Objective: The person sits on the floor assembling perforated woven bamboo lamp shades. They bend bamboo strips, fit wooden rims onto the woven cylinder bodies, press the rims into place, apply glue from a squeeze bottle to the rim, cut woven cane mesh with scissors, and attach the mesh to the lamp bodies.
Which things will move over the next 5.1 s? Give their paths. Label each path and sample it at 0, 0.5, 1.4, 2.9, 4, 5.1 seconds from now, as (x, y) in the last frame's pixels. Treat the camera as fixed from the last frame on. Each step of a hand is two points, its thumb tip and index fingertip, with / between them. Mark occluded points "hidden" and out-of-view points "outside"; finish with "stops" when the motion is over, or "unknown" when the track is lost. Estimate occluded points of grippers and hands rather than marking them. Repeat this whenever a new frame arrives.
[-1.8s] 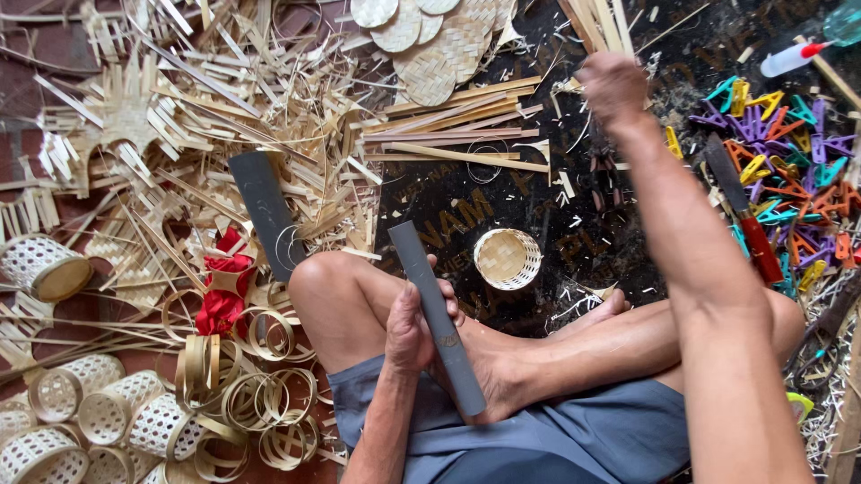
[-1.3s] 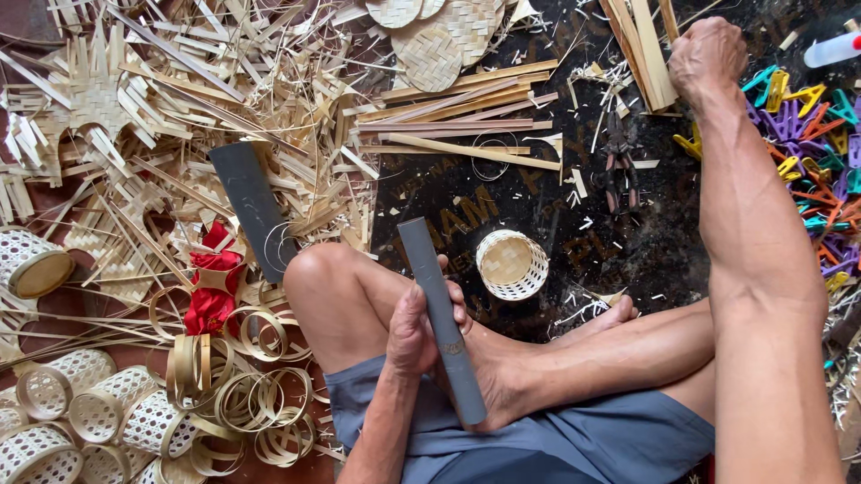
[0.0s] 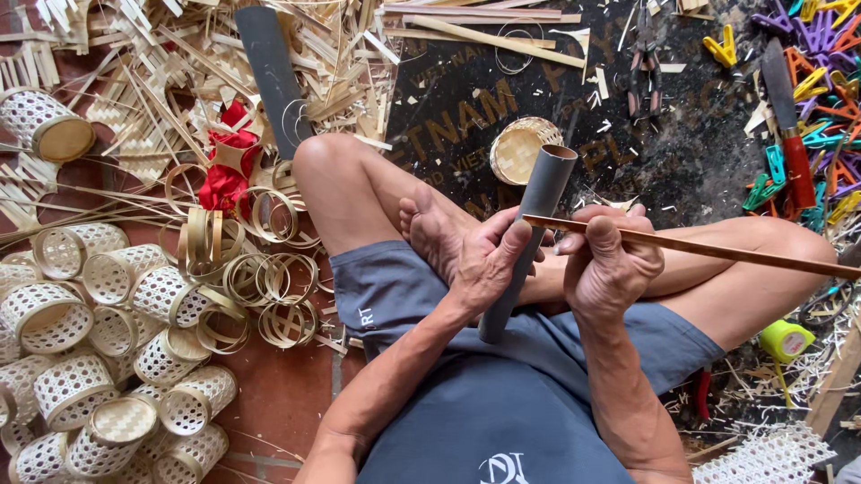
grey plastic pipe: (526, 245) (509, 244) (506, 264) (499, 308) (322, 115) (322, 115)
thin bamboo strip: (689, 247) (672, 283) (581, 268) (506, 303) (428, 192) (460, 182)
dark cutting pliers: (644, 67) (644, 67) (644, 67) (644, 67) (644, 67) (546, 202)
left hand: (523, 227)/(540, 211) (491, 206)/(518, 231) (500, 236)/(520, 215) (486, 271)/(522, 307) (388, 130)/(405, 121) (500, 187)/(506, 166)
right hand: (604, 227)/(594, 226) (702, 301)/(671, 268) (656, 304)/(622, 266) (505, 272)/(509, 252) (441, 196)/(441, 163) (556, 232)/(552, 206)

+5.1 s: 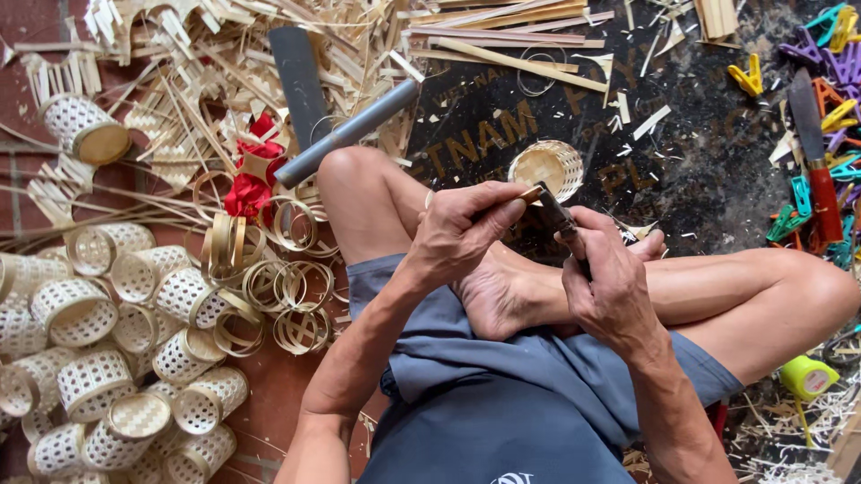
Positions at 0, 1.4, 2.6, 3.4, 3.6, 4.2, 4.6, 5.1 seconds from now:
thin bamboo strip: (478, 202) (454, 217) (427, 238) (407, 214) (413, 215) (507, 216) (473, 222) (475, 232)
dark cutting pliers: (562, 225) (522, 249) (541, 267) (553, 246) (553, 249) (545, 250) (545, 256) (538, 261)
left hand: (518, 209)/(524, 188) (488, 229)/(489, 219) (311, 161)/(341, 157) (513, 231)/(515, 214) (520, 236)/(519, 223) (515, 226)/(507, 223) (516, 246)/(510, 236) (515, 241)/(505, 237)
right hand: (572, 255)/(569, 230) (539, 285)/(535, 270) (527, 293)/(534, 283) (558, 262)/(566, 251) (559, 273)/(567, 264) (545, 290)/(551, 280) (545, 301)/(540, 287) (549, 290)/(548, 270)

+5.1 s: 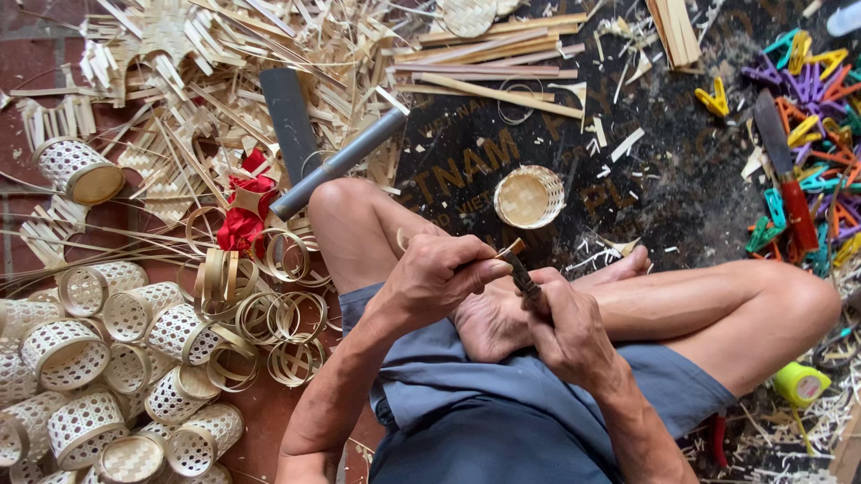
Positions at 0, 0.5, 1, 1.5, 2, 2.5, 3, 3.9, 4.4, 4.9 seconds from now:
thin bamboo strip: (464, 258) (427, 215) (477, 218) (691, 258) (698, 269) (703, 264) (686, 270) (600, 237) (667, 232) (648, 247)
dark cutting pliers: (527, 284) (633, 173) (667, 164) stops
woven bamboo lamp shade: (529, 196) (529, 196) (529, 196) (529, 196) (557, 215) (529, 223) (537, 225) stops
left hand: (503, 266)/(493, 262) (426, 227)/(433, 220) (347, 190)/(383, 214) (492, 193)/(475, 175) (490, 212)/(493, 201) (522, 218)/(524, 223) (488, 213)/(489, 181) (453, 226)/(474, 203) (506, 206)/(496, 174) (510, 218)/(498, 180)
right hand: (540, 311)/(537, 291) (642, 198)/(638, 189) (596, 219)/(582, 197) (836, 273)/(792, 273) (820, 285)/(796, 275) (825, 282)/(795, 295) (802, 274)/(770, 285) (726, 233)/(715, 206) (788, 240)/(753, 241) (767, 247)/(757, 226)

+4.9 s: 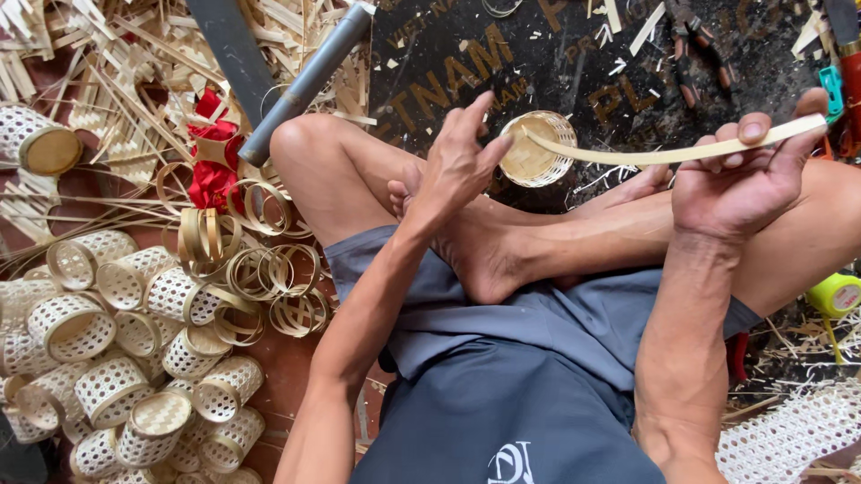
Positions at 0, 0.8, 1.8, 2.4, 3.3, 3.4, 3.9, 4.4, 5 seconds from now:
thin bamboo strip: (669, 156) (628, 178) (565, 119) (563, 122) (558, 112) (559, 114) (555, 110) (549, 117) (539, 128)
woven bamboo lamp shade: (538, 149) (538, 149) (546, 140) (544, 142) (543, 133) (543, 134) (541, 132) (543, 129) (543, 121)
left hand: (505, 139)/(488, 95) (477, 176)/(500, 164) (526, 197)/(527, 185) (523, 188)/(525, 183) (521, 180)/(519, 175) (517, 184)/(521, 181) (521, 181)/(518, 179) (516, 185)/(514, 185) (516, 198)/(514, 196)
right hand: (816, 141)/(806, 115) (772, 152)/(750, 125) (561, 202)/(565, 187) (559, 203)/(561, 187) (539, 178)/(546, 177) (545, 182)/(553, 179) (562, 180)/(557, 175) (552, 186)/(556, 181) (562, 194)/(558, 178)

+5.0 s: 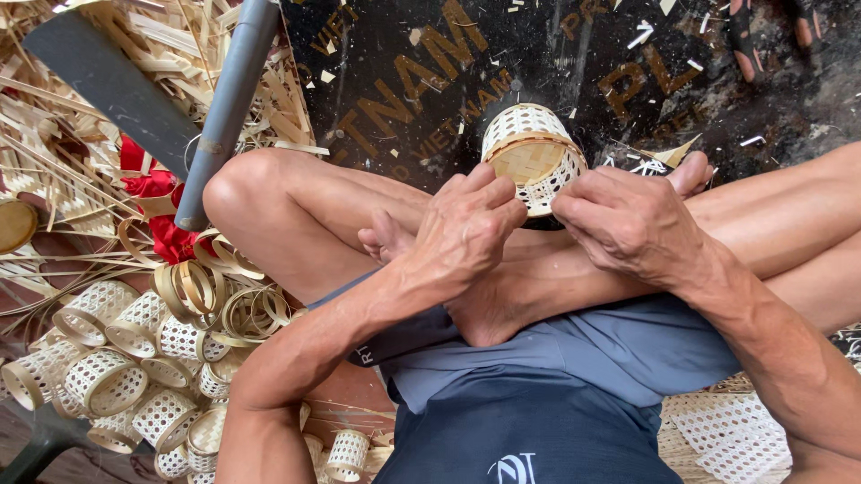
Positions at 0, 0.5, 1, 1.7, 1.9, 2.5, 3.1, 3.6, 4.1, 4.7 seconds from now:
thin bamboo strip: (533, 136) (531, 145) (532, 130) (537, 114) (537, 120) (514, 302) (523, 309) (527, 331) (522, 325) (520, 335)
woven bamboo lamp shade: (533, 157) (529, 159) (531, 157) (532, 152) (533, 165) (505, 308) (524, 343) (526, 354) (522, 346) (519, 343)
left hand: (511, 229)/(508, 227) (508, 242)/(508, 229) (508, 230)/(523, 208) (512, 208)/(520, 199) (520, 212)/(523, 199) (484, 317)/(496, 308) (494, 412)/(508, 391) (502, 436)/(515, 409) (495, 423)/(516, 390) (492, 410)/(503, 385)
right hand: (566, 220)/(560, 207) (550, 221)/(564, 218) (552, 215)/(558, 208) (550, 208)/(557, 197) (558, 210)/(551, 193) (565, 303)/(541, 287) (564, 402)/(552, 384) (573, 430)/(546, 400) (576, 403)/(543, 378) (570, 397)/(551, 382)

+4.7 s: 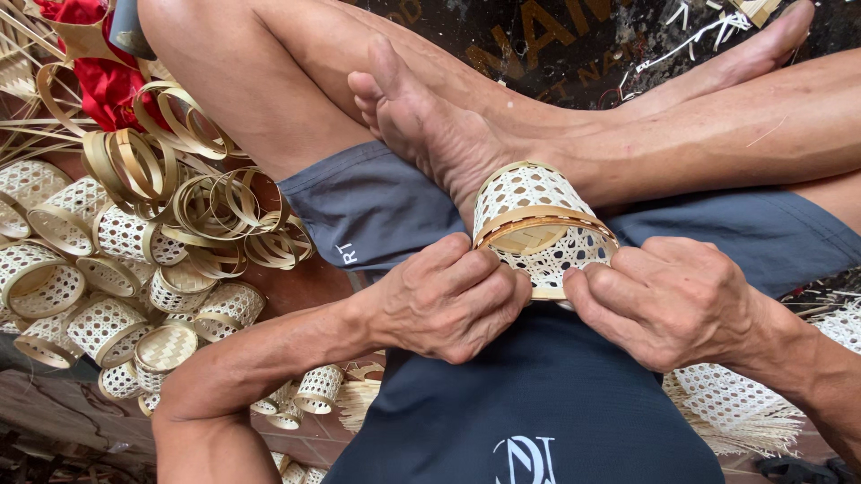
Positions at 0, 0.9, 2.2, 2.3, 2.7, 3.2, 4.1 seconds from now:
thin bamboo strip: (545, 219) (543, 226) (557, 191) (557, 184) (575, 174) (579, 167) (547, 196)
woven bamboo lamp shade: (542, 229) (541, 224) (552, 221) (551, 219) (567, 215) (568, 218) (527, 221)
left hand: (502, 306)/(522, 273) (499, 298)/(526, 262) (482, 291)/(506, 266) (489, 286)/(507, 265) (493, 276)/(504, 257) (496, 287)/(523, 266) (512, 232)/(533, 169)
right hand: (595, 296)/(577, 276) (583, 278)/(586, 266) (585, 314)/(587, 300) (584, 303)/(586, 293) (585, 301)/(584, 288) (585, 299)/(578, 284) (584, 192)/(581, 181)

